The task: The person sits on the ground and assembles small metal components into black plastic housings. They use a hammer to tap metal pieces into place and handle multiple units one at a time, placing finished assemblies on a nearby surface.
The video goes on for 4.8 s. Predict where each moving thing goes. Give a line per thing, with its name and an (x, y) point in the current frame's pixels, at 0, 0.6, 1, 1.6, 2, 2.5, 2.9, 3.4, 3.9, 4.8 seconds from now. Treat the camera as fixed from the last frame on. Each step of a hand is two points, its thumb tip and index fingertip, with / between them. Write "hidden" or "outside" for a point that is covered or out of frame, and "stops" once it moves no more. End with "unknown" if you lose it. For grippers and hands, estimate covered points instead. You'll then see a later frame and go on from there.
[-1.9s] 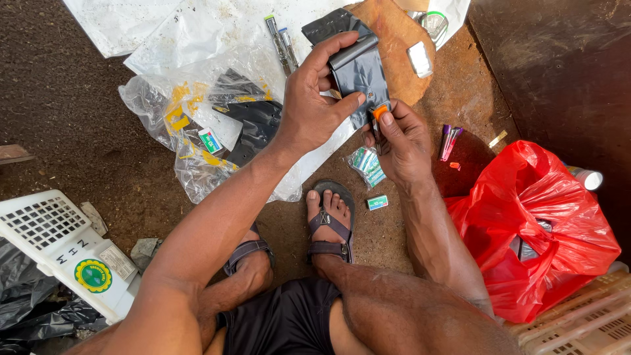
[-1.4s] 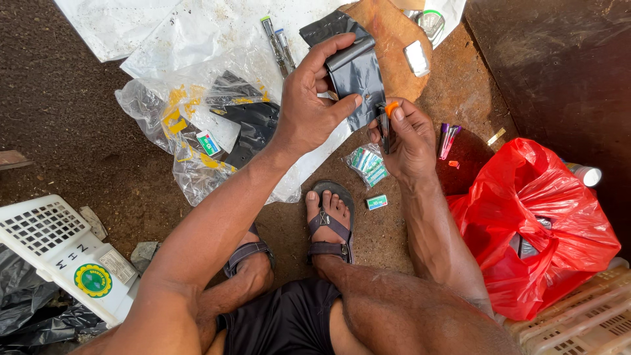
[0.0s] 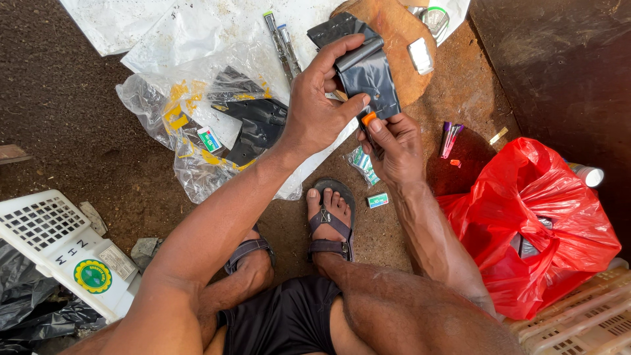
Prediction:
folded black plastic bags: (365, 71) (358, 75) (350, 73) (360, 76) (352, 60) (358, 67) (361, 70) (358, 73) (361, 74) (362, 78)
orange-tipped metal stapler: (371, 126) (434, 110) (408, 115) (426, 110) (382, 125) (381, 122) (381, 121) (393, 121) (392, 121) (385, 135)
left hand: (368, 96)/(360, 38) (361, 95)/(361, 63) (339, 70)/(304, 21) (369, 101)/(361, 42) (360, 86)/(350, 26) (366, 95)/(359, 36) (368, 98)/(362, 39) (366, 98)/(359, 42) stops
right hand: (373, 121)/(368, 112) (407, 111)/(406, 89) (371, 115)/(379, 116) (403, 105)/(397, 105) (395, 118)/(378, 111) (390, 113)/(374, 105) (387, 113)/(379, 108) (402, 113)/(386, 103) (403, 114)/(385, 105) (386, 134)/(371, 121)

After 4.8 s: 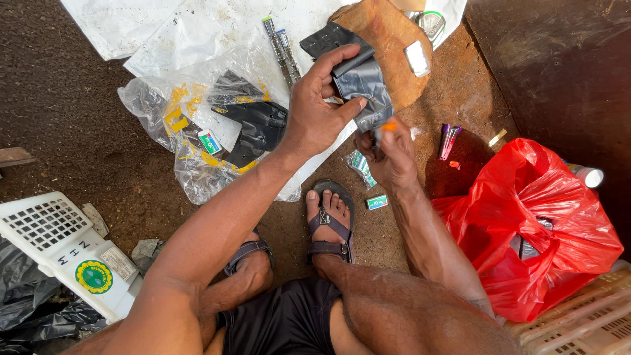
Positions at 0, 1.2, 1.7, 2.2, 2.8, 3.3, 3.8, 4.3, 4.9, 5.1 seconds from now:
folded black plastic bags: (359, 79) (359, 82) (348, 65) (358, 71) (362, 74) (359, 73) (360, 74) (361, 74) (366, 77) (364, 79)
orange-tipped metal stapler: (383, 135) (428, 110) (379, 128) (379, 127) (377, 124) (390, 123) (392, 127) (372, 131) (370, 128) (369, 136)
left hand: (362, 100)/(356, 48) (363, 103)/(359, 57) (356, 86)/(349, 30) (364, 96)/(361, 43) (364, 99)/(363, 47) (363, 98)/(361, 45) (364, 99)/(362, 44) (364, 97)/(360, 44) (367, 101)/(363, 48) (367, 102)/(363, 50)
right hand: (383, 134)/(369, 122) (394, 107)/(396, 112) (391, 125)/(374, 119) (388, 119)/(370, 110) (385, 119)/(373, 113) (399, 115)/(386, 112) (405, 121)/(384, 109) (383, 129)/(369, 128) (375, 125)/(368, 119) (376, 136)/(365, 126)

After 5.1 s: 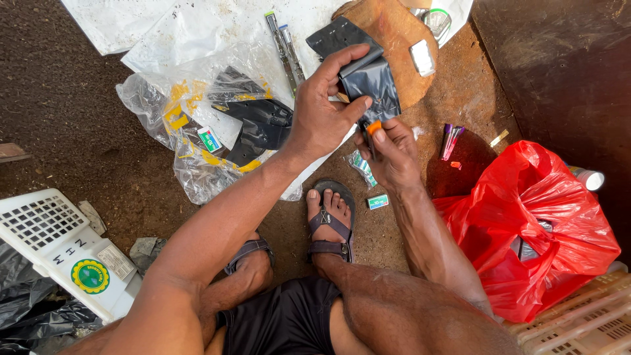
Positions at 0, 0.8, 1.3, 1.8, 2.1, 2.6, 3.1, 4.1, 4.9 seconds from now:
folded black plastic bags: (367, 77) (315, 36) (293, 27) (295, 24) (285, 17) (284, 9) (319, 21) (322, 28) (356, 55)
orange-tipped metal stapler: (372, 135) (377, 104) (328, 127) (325, 126) (330, 129) (339, 134) stops
blue-tipped metal stapler: (294, 53) (294, 53) (294, 53) (294, 53) (294, 53) (312, 80) (400, 88) (390, 88) (394, 117)
left hand: (369, 100)/(366, 47) (316, 52)/(295, 4) (290, 38)/outside (295, 35)/outside (283, 28)/outside (289, 26)/outside (323, 44)/outside (332, 52)/outside (361, 83)/(352, 24)
right hand: (379, 135)/(367, 124) (365, 114)/(381, 94) (326, 140)/(335, 118) (324, 136)/(334, 115) (311, 110)/(320, 95) (332, 108)/(335, 101) (405, 121)/(411, 113) (382, 100)/(388, 99) (360, 132)/(370, 114)

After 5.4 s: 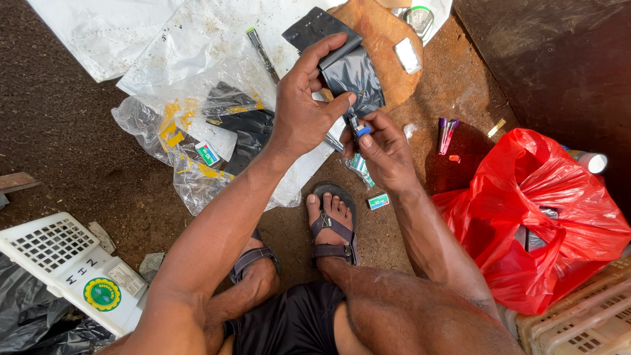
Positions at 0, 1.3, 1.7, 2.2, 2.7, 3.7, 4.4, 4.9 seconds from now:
folded black plastic bags: (346, 67) (350, 74) (348, 77) (348, 70) (341, 80) (339, 68) (346, 71) (347, 70)
blue-tipped metal stapler: (357, 126) (358, 128) (406, 123) (417, 106) (402, 116) (365, 138) (370, 132) (383, 130)
left hand: (353, 93)/(343, 39) (359, 103)/(349, 48) (356, 101)/(344, 45) (338, 77)/(354, 87) (341, 86)/(344, 75) (355, 102)/(343, 57) (360, 104)/(352, 64) (359, 104)/(351, 66)
right hand: (363, 138)/(353, 125) (358, 131)/(356, 119) (381, 124)/(376, 114) (376, 111)/(389, 88) (374, 106)/(378, 104) (383, 126)/(356, 115) (385, 119)/(367, 120) (399, 117)/(375, 113)

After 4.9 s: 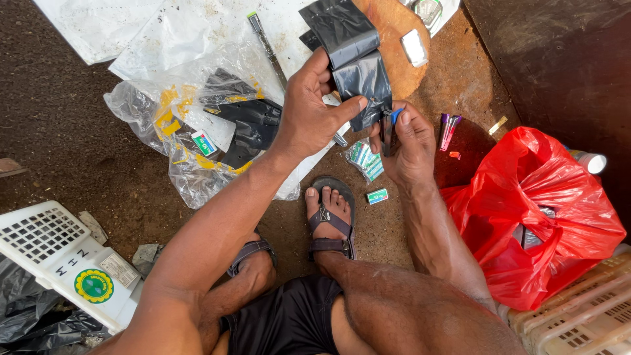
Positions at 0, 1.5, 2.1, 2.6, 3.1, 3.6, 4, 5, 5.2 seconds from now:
folded black plastic bags: (355, 62) (360, 65) (354, 71) (355, 79) (342, 56) (347, 60) stops
blue-tipped metal stapler: (390, 126) (369, 130) (413, 110) (412, 111) (396, 128) (376, 129) (375, 127) (390, 121) (389, 119)
left hand: (365, 99)/(359, 58) (369, 99)/(362, 62) (341, 75)/(356, 83) (350, 79)/(355, 84) (357, 92)/(346, 47) (363, 96)/(353, 56) (360, 94)/(351, 59) (364, 98)/(356, 65) (366, 97)/(357, 64)
right hand: (406, 113)/(381, 108) (377, 122)/(366, 120) (373, 113)/(388, 100) (386, 108)/(390, 104) (413, 120)/(389, 107) (389, 118)/(369, 110) (382, 121)/(365, 105) (401, 111)/(381, 103) (398, 110)/(382, 105)

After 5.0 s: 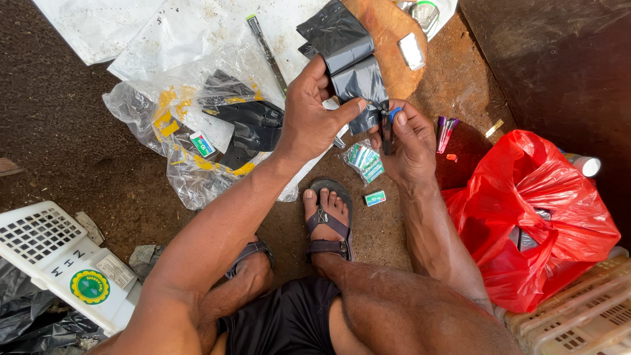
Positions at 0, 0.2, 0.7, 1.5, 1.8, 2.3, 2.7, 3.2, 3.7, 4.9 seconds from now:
folded black plastic bags: (352, 65) (352, 65) (350, 63) (344, 67) (343, 61) (341, 61) (341, 59) (326, 37) (338, 44) (343, 50)
blue-tipped metal stapler: (389, 124) (389, 123) (371, 131) (381, 132) (411, 112) (403, 100) (422, 99) (378, 118) (373, 117) (384, 113)
left hand: (364, 101)/(357, 69) (366, 100)/(358, 68) (363, 97)/(354, 63) (359, 99)/(347, 64) (346, 96)/(346, 61) (325, 56)/(335, 72) (359, 84)/(349, 55) (346, 78)/(330, 32) (356, 86)/(343, 44) (359, 92)/(349, 54)
right hand: (401, 114)/(381, 107) (398, 114)/(382, 108) (381, 126)/(366, 117) (374, 126)/(365, 115) (376, 107)/(374, 99) (367, 97)/(373, 106) (385, 94)/(387, 101) (404, 103)/(365, 104) (382, 108)/(363, 95) (391, 102)/(379, 97)

